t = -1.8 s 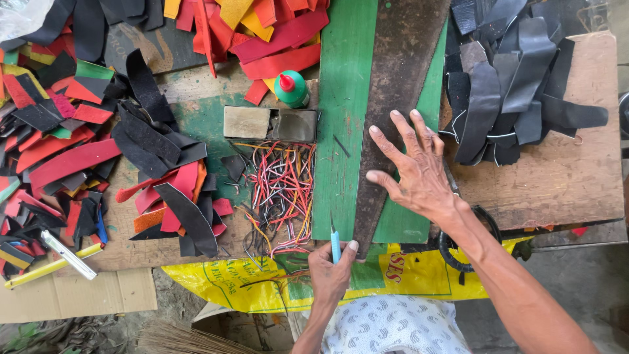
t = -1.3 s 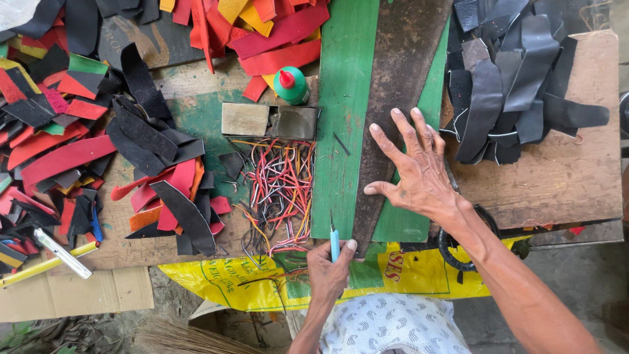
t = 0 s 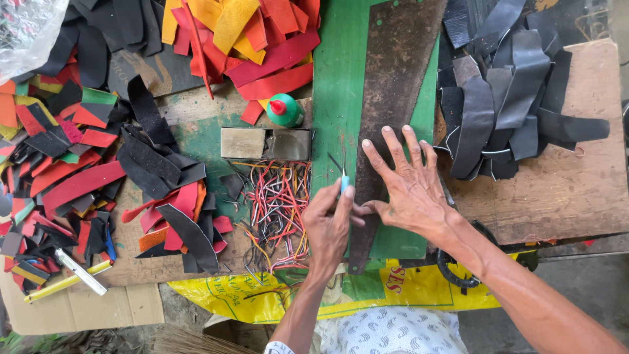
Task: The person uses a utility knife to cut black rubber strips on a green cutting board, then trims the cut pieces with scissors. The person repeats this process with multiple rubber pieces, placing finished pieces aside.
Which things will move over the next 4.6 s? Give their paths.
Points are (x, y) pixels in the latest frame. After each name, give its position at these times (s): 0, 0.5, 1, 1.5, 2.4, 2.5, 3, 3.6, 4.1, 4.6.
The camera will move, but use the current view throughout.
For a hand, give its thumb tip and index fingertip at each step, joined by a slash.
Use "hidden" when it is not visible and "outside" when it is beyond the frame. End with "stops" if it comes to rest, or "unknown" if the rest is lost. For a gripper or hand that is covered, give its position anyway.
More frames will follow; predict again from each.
light blue utility knife: (345, 183) (356, 160) (356, 160) (355, 163) (355, 210) (355, 228) (344, 234) (357, 160) (356, 161) (357, 174)
left hand: (350, 192)/(350, 177) (357, 163)/(358, 157) (357, 163)/(357, 158) (356, 170)/(357, 163) (354, 219)/(355, 206) (353, 238)/(354, 222) (343, 242)/(343, 228) (357, 160)/(357, 156) (357, 168)/(359, 165) (355, 184)/(359, 178)

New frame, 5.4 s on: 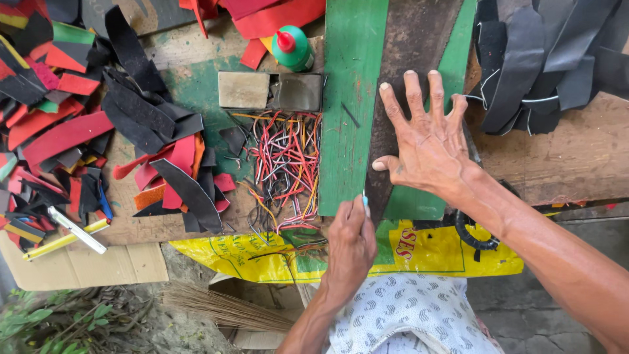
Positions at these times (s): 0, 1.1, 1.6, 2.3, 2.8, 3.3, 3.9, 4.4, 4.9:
light blue utility knife: (366, 203) (375, 106) (374, 108) (370, 177) (336, 201) (341, 191) (270, 223) (262, 222) (230, 221)
rusty saw blade: (409, 59) (409, 59) (409, 59) (409, 59) (409, 59) (409, 59) (394, 47) (380, 51) (434, 46)
black rubber strip: hidden hidden hidden hidden hidden hidden (391, 123) (410, 125) (521, 107)
left hand: (365, 216)/(368, 196) (374, 112)/(376, 107) (374, 122)/(376, 119) (369, 181)/(374, 171) (340, 208)/(338, 194) (356, 188)/(345, 186) (291, 211)/(283, 210) (282, 211)/(276, 208) (240, 210)/(240, 211)
right hand: (378, 168)/(385, 86) (388, 162)/(387, 88) (395, 160)/(384, 87) (385, 158)/(387, 83) (382, 157)/(376, 88) (384, 157)/(359, 73) (401, 138)/(431, 96) (425, 149)/(439, 130) (369, 153)/(385, 107)

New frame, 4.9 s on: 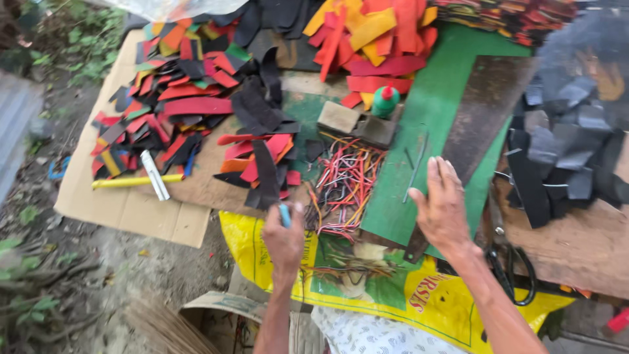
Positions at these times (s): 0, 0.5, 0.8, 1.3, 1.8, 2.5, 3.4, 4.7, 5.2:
light blue utility knife: (284, 214) (233, 200) (350, 223) (382, 255) (334, 210) (363, 253) (345, 243) (374, 277) (374, 273)
rusty saw blade: (476, 133) (476, 133) (476, 133) (476, 133) (457, 125) (461, 134) (447, 124) (456, 153) (454, 158)
curved black rubber strip: (266, 172) (240, 173) (377, 212) (456, 206) (451, 201) (433, 209) (427, 183) hidden (417, 192)
left hand: (298, 206)/(294, 210) (245, 187)/(234, 192) (369, 218)/(362, 219) (408, 257)/(396, 254) (351, 206)/(352, 208) (380, 256)/(386, 254) (358, 244)/(366, 245) (389, 269)/(387, 280) (392, 269)/(394, 271)
right hand: (413, 190)/(433, 160) (375, 217)/(372, 196) (389, 224)/(388, 214) (463, 225)/(475, 207) (445, 244)/(441, 222) (422, 224)/(421, 209) (421, 234)/(417, 219) (420, 201)/(431, 172) (427, 197)/(439, 174)

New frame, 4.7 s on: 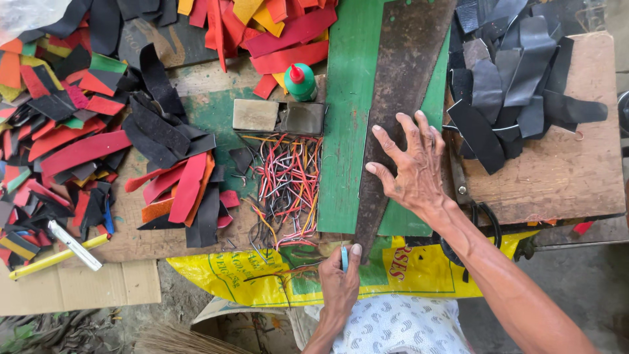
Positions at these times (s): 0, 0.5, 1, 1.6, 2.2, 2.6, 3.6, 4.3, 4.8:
light blue utility knife: (344, 258) (343, 255) (340, 254) (338, 253) (338, 251) (337, 249) (362, 140) (362, 135) (361, 143)
rusty saw blade: (399, 98) (398, 104) (396, 98) (395, 99) (390, 101) (393, 97) (398, 85) stops
left hand: (357, 246)/(359, 254) (360, 245)/(363, 244) (356, 244)/(359, 247) (356, 242)/(359, 246) (355, 240)/(360, 245) (354, 239)/(357, 248) (363, 144)/(363, 138) (363, 140)/(364, 139) (362, 152)/(362, 152)
right hand: (370, 168)/(375, 131) (377, 160)/(384, 130) (372, 162)/(375, 128) (371, 161)/(374, 127) (364, 187)/(372, 127) (364, 182)/(372, 125) (378, 185)/(371, 123) stops

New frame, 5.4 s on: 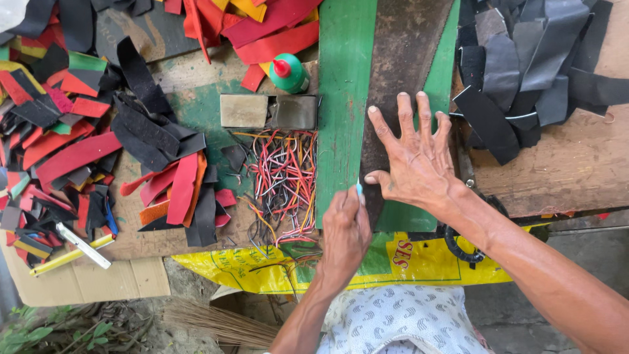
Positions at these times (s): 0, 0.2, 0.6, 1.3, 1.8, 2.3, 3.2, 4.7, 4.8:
light blue utility knife: (360, 191) (356, 230) (293, 172) (276, 127) (278, 127) (275, 118) (286, 139) (365, 115) (364, 115)
left hand: (358, 205)/(360, 195) (356, 237)/(357, 224) (297, 176)/(305, 173) (282, 131)/(296, 146) (281, 132)/(276, 137) (284, 136)/(278, 129) (282, 133)/(292, 151) (367, 116)/(365, 114) (367, 117)/(365, 117)
right hand: (371, 180)/(373, 108) (371, 180)/(375, 107) (369, 175)/(373, 102) (367, 172)/(370, 97) (369, 172)/(371, 96) stops

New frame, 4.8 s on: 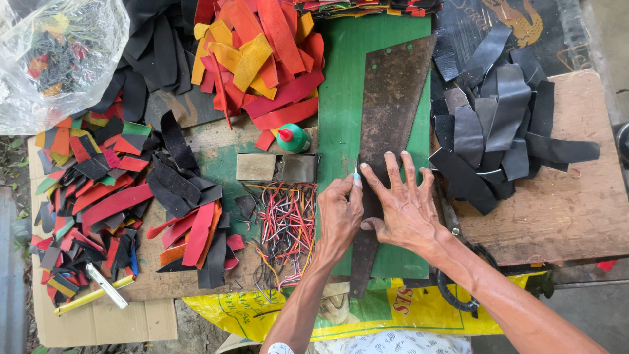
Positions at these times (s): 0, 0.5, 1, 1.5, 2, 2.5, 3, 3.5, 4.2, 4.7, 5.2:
light blue utility knife: (356, 178) (356, 182) (355, 216) (355, 235) (344, 260) (355, 181) (355, 183) (356, 191) (353, 268) (349, 237) (305, 232)
left hand: (357, 180)/(357, 179) (357, 185)/(357, 192) (355, 223)/(356, 224) (355, 243)/(356, 240) (345, 264)/(347, 255) (356, 184)/(356, 180) (356, 184)/(357, 185) (358, 197)/(357, 201) (354, 272)/(356, 273) (355, 236)/(350, 233) (312, 225)/(309, 227)

